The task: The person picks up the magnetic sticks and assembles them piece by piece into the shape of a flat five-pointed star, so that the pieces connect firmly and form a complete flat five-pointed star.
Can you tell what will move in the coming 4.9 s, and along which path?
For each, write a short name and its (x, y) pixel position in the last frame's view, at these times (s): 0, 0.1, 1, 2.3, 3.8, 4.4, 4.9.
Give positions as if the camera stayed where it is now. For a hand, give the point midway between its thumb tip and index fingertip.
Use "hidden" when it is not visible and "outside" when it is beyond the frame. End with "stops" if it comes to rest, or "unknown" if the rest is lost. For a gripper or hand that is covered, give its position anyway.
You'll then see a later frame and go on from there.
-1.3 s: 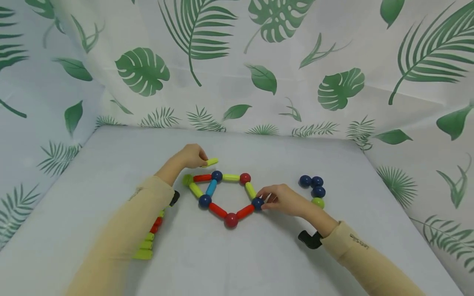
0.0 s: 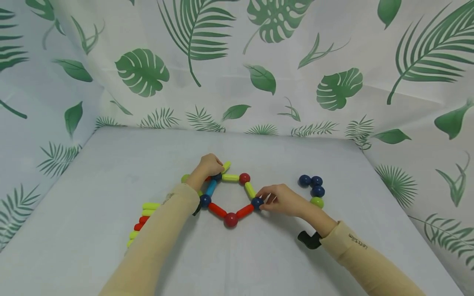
yellow-green magnetic stick: (225, 167) (225, 167) (220, 169) (196, 190) (197, 186) stops
yellow-green magnetic stick: (151, 206) (151, 206) (151, 206) (151, 206) (154, 206) (188, 173) (205, 174)
left hand: (230, 168) (230, 168) (195, 186) (208, 235) (160, 206) (192, 173) (209, 171)
right hand: (266, 203) (265, 203) (268, 198) (252, 172) (263, 200) stops

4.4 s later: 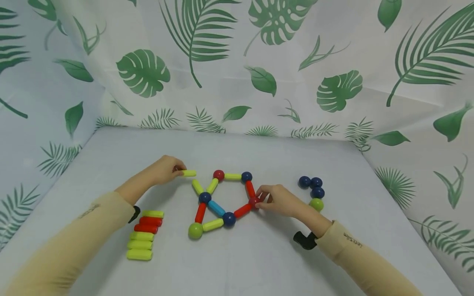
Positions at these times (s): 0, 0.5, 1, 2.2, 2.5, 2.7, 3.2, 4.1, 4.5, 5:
yellow-green magnetic stick: (198, 187) (198, 187) (198, 187) (198, 186) (200, 183) (204, 177) (220, 170) stops
yellow-green magnetic stick: (188, 173) (206, 174) (206, 175) (205, 175) (209, 174) (215, 170) (232, 170) (237, 171) stops
left hand: (193, 174) (210, 172) (210, 174) (207, 227) (202, 223) (195, 212) (195, 185) stops
right hand: (264, 202) (264, 202) (264, 202) (255, 175) (259, 179) (262, 186) (265, 204) (272, 199) (306, 177) (303, 177)

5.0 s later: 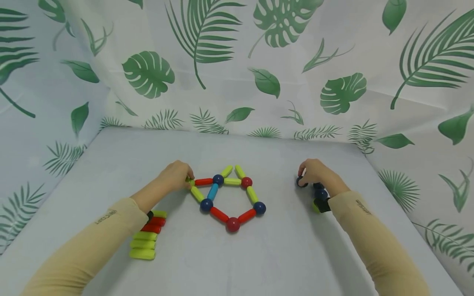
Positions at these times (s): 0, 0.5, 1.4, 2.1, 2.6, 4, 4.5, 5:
yellow-green magnetic stick: (227, 171) (227, 171) (227, 171) (227, 171) (227, 171) (197, 188) stops
yellow-green magnetic stick: (240, 172) (240, 172) (240, 172) (240, 172) (240, 172) (206, 177) stops
dark blue magnetic ball: (302, 182) (256, 161) (233, 162) (233, 163) (233, 163) (191, 177) stops
left hand: (201, 183) (199, 183) (199, 183) (199, 183) (198, 185) (203, 232) (204, 232) (175, 213)
right hand: (306, 179) (264, 160) (241, 162) (259, 178) (267, 207) (256, 179) (256, 178) (264, 188)

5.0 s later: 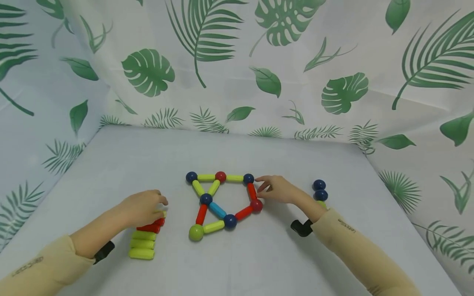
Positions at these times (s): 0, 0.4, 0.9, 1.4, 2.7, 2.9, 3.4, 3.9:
yellow-green magnetic stick: (162, 214) (157, 213) (163, 205) (197, 167) (228, 167) stops
left hand: (175, 212) (161, 213) (167, 206) (200, 169) (232, 170) (232, 170) (222, 167) (183, 196)
right hand: (264, 188) (265, 203) stops

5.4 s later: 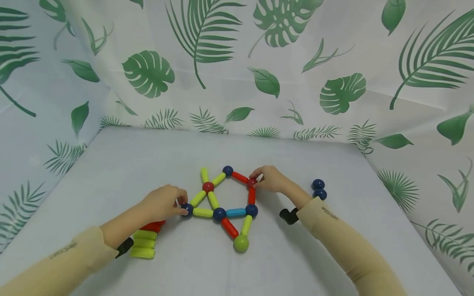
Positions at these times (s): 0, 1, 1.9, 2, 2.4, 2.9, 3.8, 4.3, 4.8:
yellow-green magnetic stick: (203, 212) (216, 225) stops
yellow-green magnetic stick: (198, 198) (203, 214) stops
dark blue magnetic ball: (187, 210) (199, 230) stops
yellow-green magnetic stick: (204, 175) (196, 188) stops
red magnetic stick: (159, 222) (159, 222) (159, 222) (159, 222) (159, 222) (156, 219) (196, 171) (204, 174) (205, 175)
left hand: (195, 210) (206, 232) (203, 230) (203, 230) (179, 222) (160, 221) (200, 172) (208, 174) (209, 175)
right hand: (259, 182) (252, 175) (254, 176) (254, 176) (256, 178) (262, 198) (265, 202) stops

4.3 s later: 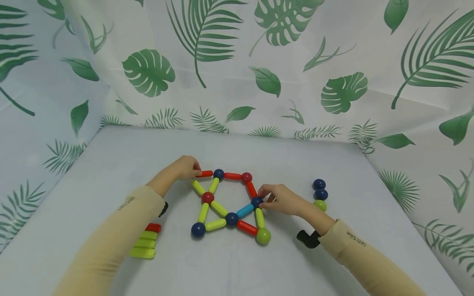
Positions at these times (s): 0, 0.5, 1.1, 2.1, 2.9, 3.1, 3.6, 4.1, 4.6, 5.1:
yellow-green magnetic stick: (216, 224) (216, 224) (216, 224) (214, 224) (198, 197) (199, 193) stops
yellow-green magnetic stick: (203, 213) (203, 213) (203, 213) (203, 210) (203, 185) (206, 181) stops
dark blue magnetic ball: (198, 230) (198, 230) (198, 230) (197, 228) (188, 188) (191, 181) stops
yellow-green magnetic stick: (199, 187) (199, 187) (199, 187) (199, 186) (221, 168) (226, 168) (229, 169) stops
red magnetic stick: (205, 173) (206, 175) (206, 175) (206, 174) (235, 168) (240, 169) (243, 171) stops
left hand: (208, 174) (209, 175) (211, 177) (209, 227) (200, 188) (202, 183) (203, 180) stops
right hand: (266, 202) (266, 202) (266, 201) (256, 177) (267, 200) (267, 204) (265, 210) (271, 209) (314, 203) (329, 207)

